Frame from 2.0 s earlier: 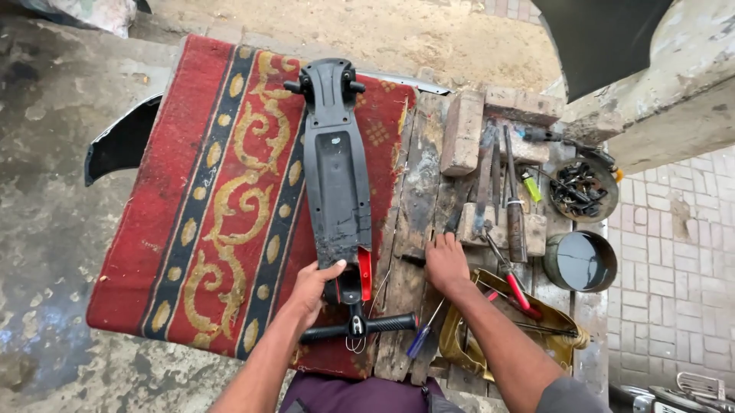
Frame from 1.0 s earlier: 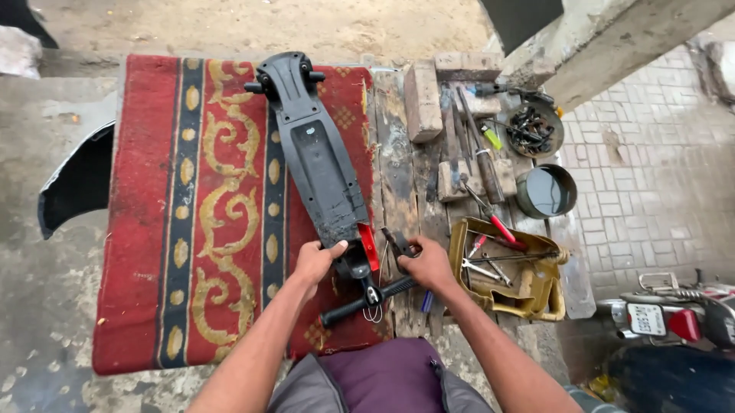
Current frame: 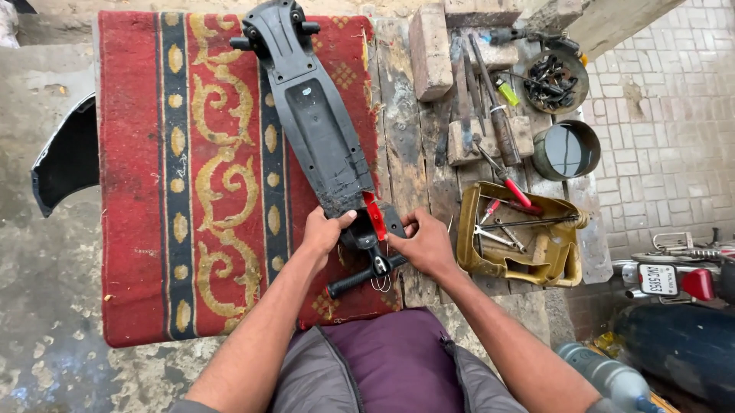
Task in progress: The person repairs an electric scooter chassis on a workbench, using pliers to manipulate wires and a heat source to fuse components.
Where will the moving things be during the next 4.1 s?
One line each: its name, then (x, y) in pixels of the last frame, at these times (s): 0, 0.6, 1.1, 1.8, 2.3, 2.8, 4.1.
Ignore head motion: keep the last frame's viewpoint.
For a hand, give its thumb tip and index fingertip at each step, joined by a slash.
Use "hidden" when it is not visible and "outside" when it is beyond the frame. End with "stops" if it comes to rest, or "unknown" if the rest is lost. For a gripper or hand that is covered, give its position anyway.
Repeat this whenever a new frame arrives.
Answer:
small dark plastic fragment: (393, 221) (380, 216) (376, 209) stops
left hand: (356, 213)/(340, 206) (347, 215)/(333, 212) (355, 219)/(334, 213) (350, 222)/(335, 219) (351, 222)/(334, 220) (363, 225)/(339, 215) (393, 222)/(371, 221)
right hand: (385, 241)/(400, 229) (375, 235)/(388, 226) (370, 229)/(381, 220) (371, 232)/(383, 217) (370, 234)/(382, 219) (383, 226)/(385, 217) (401, 226)/(387, 211)

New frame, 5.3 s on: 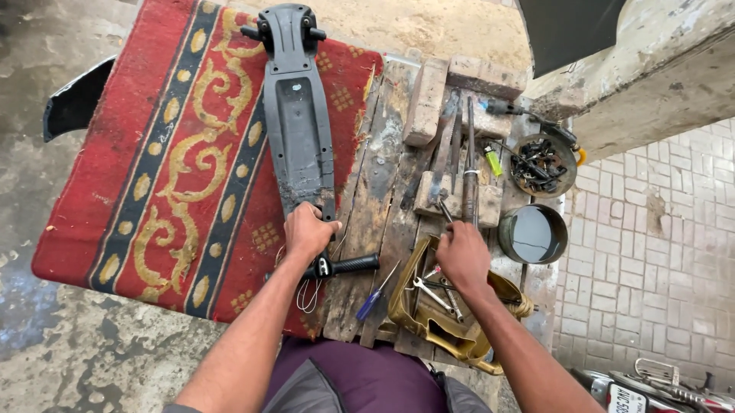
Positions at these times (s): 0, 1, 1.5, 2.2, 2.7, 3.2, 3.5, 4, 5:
red-handled needle-nose pliers: (449, 221) (459, 242) (454, 228) (445, 221) (384, 227) (368, 223) (368, 223) (372, 222) (509, 149)
right hand: (443, 238)/(447, 234) (457, 255)/(463, 252) (453, 251)/(458, 240) (433, 233)/(442, 232) (382, 238)/(390, 238) (366, 234)/(374, 237) (365, 234)/(374, 236) (372, 236)/(381, 236) (515, 159)/(525, 144)

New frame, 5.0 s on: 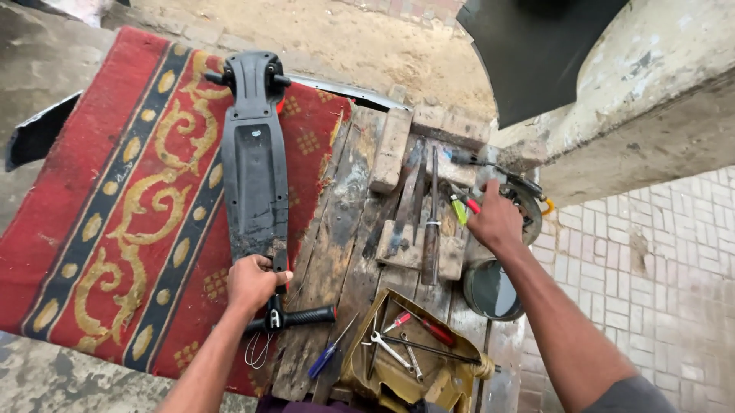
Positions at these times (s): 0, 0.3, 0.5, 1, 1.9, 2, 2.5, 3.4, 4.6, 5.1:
red-handled needle-nose pliers: (467, 201) (466, 190) (467, 177) (460, 164) (457, 162) (459, 161) (461, 165) (308, 254) (291, 259) (291, 264)
right hand: (471, 212)/(482, 197) (477, 204)/(470, 188) (486, 189)/(472, 172) (470, 182)/(463, 169) (465, 171)/(462, 172) (462, 174)/(463, 171) (469, 181)/(465, 169) (329, 268)/(316, 250) (307, 275)/(305, 257) (304, 276)/(303, 257)

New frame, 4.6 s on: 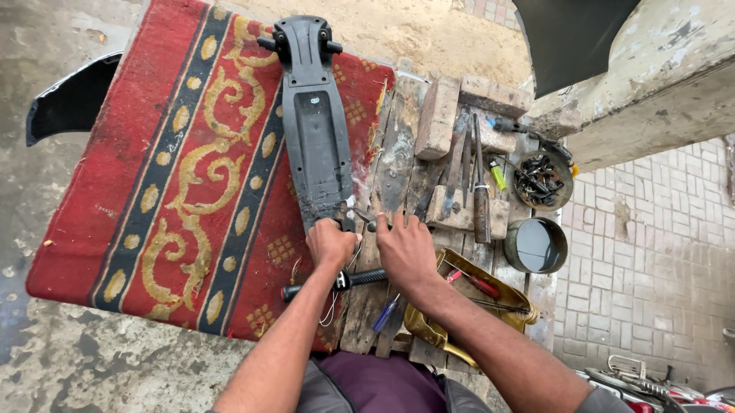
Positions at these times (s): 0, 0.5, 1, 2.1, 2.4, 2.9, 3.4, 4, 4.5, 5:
red-handled needle-nose pliers: (370, 223) (370, 227) hidden (394, 224) stops
right hand: (386, 237)/(383, 221) (384, 238)/(381, 220) (382, 238)/(386, 237) (401, 240)/(393, 221) (399, 240)/(395, 226) (400, 239)/(392, 223) stops

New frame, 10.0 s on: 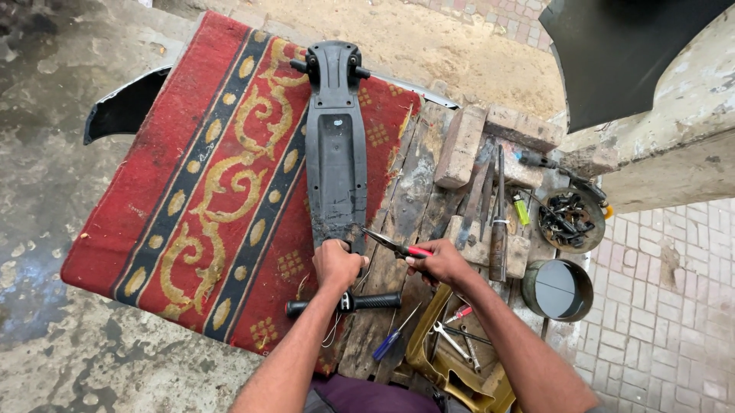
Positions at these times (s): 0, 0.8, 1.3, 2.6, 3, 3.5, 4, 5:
red-handled needle-nose pliers: (405, 250) (405, 251) (404, 250) (470, 264) (467, 274) (476, 282) stops
left hand: (368, 262)/(353, 252) (367, 262)/(354, 253) (368, 262)/(354, 253) (367, 261)/(350, 250) (369, 262)/(356, 262) (364, 262)/(350, 252) (369, 264)/(354, 254) (347, 256)/(355, 259)
right hand: (411, 263)/(406, 254) (410, 264)/(406, 255) (411, 263)/(406, 255) (461, 270)/(465, 269) (464, 286)/(478, 283) (534, 280)/(536, 297) (525, 260)/(538, 260) (389, 261)/(361, 228)

